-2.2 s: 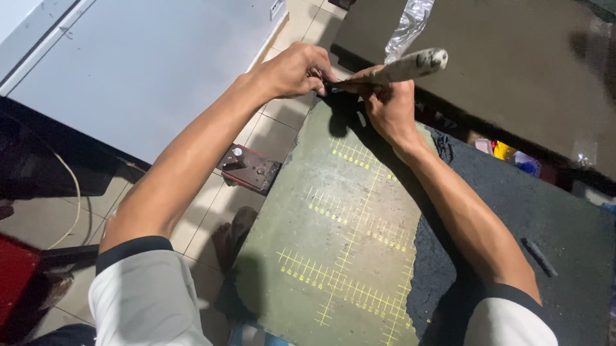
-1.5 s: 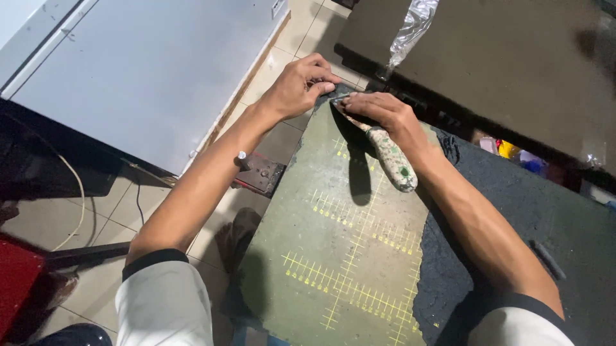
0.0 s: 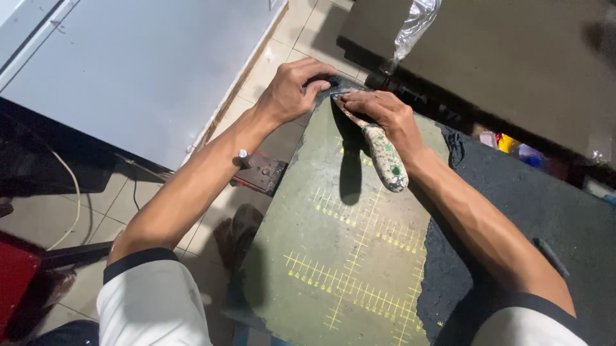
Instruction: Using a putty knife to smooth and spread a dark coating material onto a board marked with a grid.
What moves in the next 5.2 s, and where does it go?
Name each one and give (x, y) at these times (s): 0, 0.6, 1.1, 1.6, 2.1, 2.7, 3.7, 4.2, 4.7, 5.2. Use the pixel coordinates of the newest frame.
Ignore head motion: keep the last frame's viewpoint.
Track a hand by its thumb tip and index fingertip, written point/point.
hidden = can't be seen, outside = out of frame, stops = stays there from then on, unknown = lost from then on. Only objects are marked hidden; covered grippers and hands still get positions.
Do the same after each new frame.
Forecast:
putty knife with paint-speckled white and green handle: (376, 140) (378, 138) (376, 137) (379, 138) (373, 137) (373, 145) (373, 145) (361, 144) (363, 144) (366, 141)
left hand: (325, 83)/(337, 73) (326, 80)/(337, 73) (326, 83)/(336, 73) (327, 84)/(338, 64) (318, 81)/(338, 71) (319, 86)/(308, 100) stops
right hand: (345, 123)/(345, 105) (346, 117)/(346, 102) (349, 111)/(347, 101) (351, 117)/(353, 104) (347, 112)/(343, 101) (350, 119)/(341, 114) (351, 118)/(340, 113) (334, 120)/(329, 104) (332, 126)/(331, 111) (334, 123)/(334, 108)

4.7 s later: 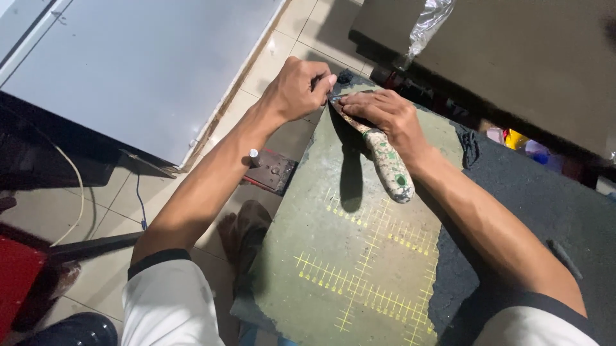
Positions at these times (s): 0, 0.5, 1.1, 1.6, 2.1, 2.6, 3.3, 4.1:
putty knife with paint-speckled white and green handle: (376, 145) (379, 142) (375, 142) (374, 139) (396, 131) (397, 129) (397, 122) (379, 120)
left hand: (331, 79)/(324, 97) (332, 79)/(323, 97) (332, 79)/(324, 97) (334, 79)/(321, 94) (336, 90)/(327, 94) (336, 83)/(328, 92) (344, 70)/(348, 73) (347, 73)/(347, 74)
right hand: (344, 127)/(343, 110) (346, 123)/(346, 107) (344, 122)/(344, 103) (345, 115)/(344, 100) (371, 90)/(368, 86) (376, 88)/(373, 84) (385, 90)/(375, 77) (366, 98)/(363, 86)

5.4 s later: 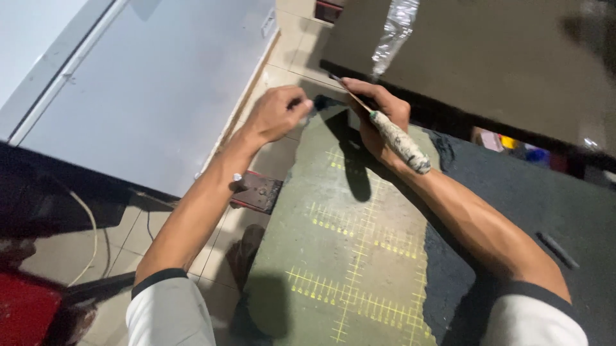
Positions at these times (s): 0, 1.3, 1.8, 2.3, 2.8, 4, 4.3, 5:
putty knife with paint-speckled white and green handle: (383, 125) outside (388, 256) (370, 261) (370, 274) (364, 282) (367, 287) (367, 281)
left hand: (309, 105)/(305, 112) outside/(440, 305) (409, 319)/(395, 300) (413, 318)/(395, 309) (422, 318)/(394, 326) (411, 306)/(395, 321) (417, 309)/(396, 333) (414, 305)/(397, 324)
right hand: (349, 95)/(346, 85) (481, 343)/(459, 320) (410, 327)/(404, 293) (413, 294)/(401, 275) (429, 302)/(401, 277) (416, 285)/(404, 276) (426, 287)/(404, 277) (417, 282)/(408, 275)

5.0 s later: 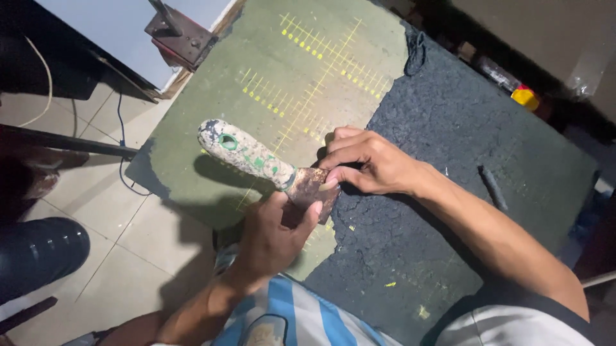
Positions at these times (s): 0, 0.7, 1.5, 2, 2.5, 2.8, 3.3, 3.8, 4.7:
putty knife with paint-speckled white and green handle: (275, 171) (272, 176) (276, 184) (272, 185) (276, 189) (271, 187) (275, 187) (269, 192) (269, 193)
left hand: (316, 205)/(296, 220) (315, 207)/(299, 229) (323, 211)/(296, 241) (319, 207)/(296, 243) (325, 215)/(303, 241) (319, 208)/(301, 241) (324, 214)/(302, 237) (318, 215)/(307, 236) (318, 213)/(297, 241)

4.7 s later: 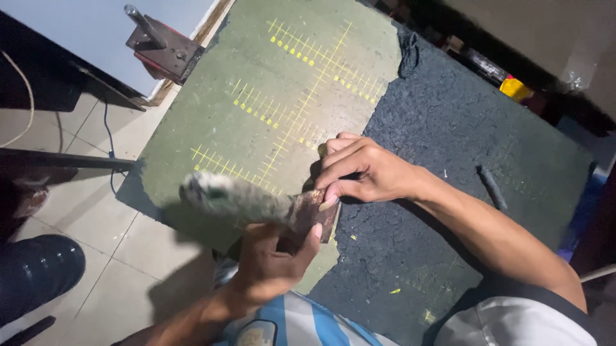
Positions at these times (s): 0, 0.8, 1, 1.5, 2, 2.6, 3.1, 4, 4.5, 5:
putty knife with paint-speckled white and green handle: (268, 209) (280, 216) (284, 219) (262, 203) (290, 169) (309, 269) (258, 285) (248, 263) (245, 256) (249, 261)
left hand: (320, 226)/(300, 256) (332, 232)/(334, 216) (334, 236)/(336, 206) (314, 221)/(304, 228) (298, 173)/(297, 161) (313, 204)/(343, 203) (292, 238)/(316, 230) (288, 222)/(306, 214) (291, 226)/(301, 209) (296, 235)/(303, 213)
right hand: (327, 198)/(314, 191) (325, 196)/(323, 202) (324, 201)/(323, 203) (354, 135)/(337, 124) (328, 192)/(322, 170) (349, 226)/(338, 213) (342, 274)/(339, 271) (341, 281)/(337, 269) (335, 265)/(344, 264) (337, 285)/(332, 271)

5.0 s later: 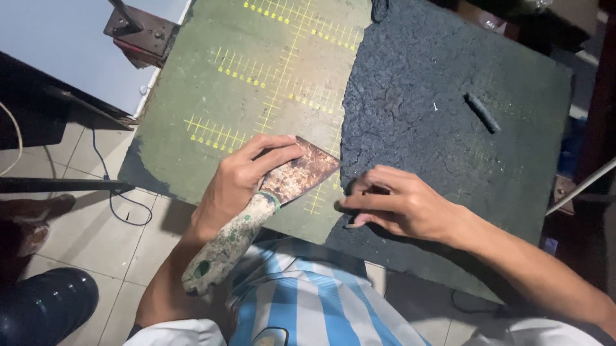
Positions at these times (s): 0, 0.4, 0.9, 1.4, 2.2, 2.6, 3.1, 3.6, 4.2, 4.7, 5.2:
putty knife with paint-speckled white and green handle: (258, 210) (256, 210) (258, 211) (256, 212) (258, 212) (255, 210) (254, 212) (255, 223) (281, 242) (280, 233) (272, 224)
left hand: (299, 177)/(301, 155) (299, 178)/(302, 158) (293, 173)/(301, 160) (295, 176)/(299, 158) (294, 184)/(299, 161) (291, 175)/(303, 158) (295, 180)/(304, 156) (302, 198)/(308, 170) (303, 193)/(323, 191) (302, 188)/(326, 187) (301, 186)/(324, 180)
right hand: (348, 221)/(341, 209) (337, 214)/(347, 210) (357, 227)/(350, 211) (349, 208)/(353, 211) (376, 196)/(374, 197) (452, 124)/(491, 107) (487, 109)/(493, 117) (491, 113)/(489, 115) (359, 247)/(374, 212) (335, 215)/(337, 204) (337, 214)/(338, 201)

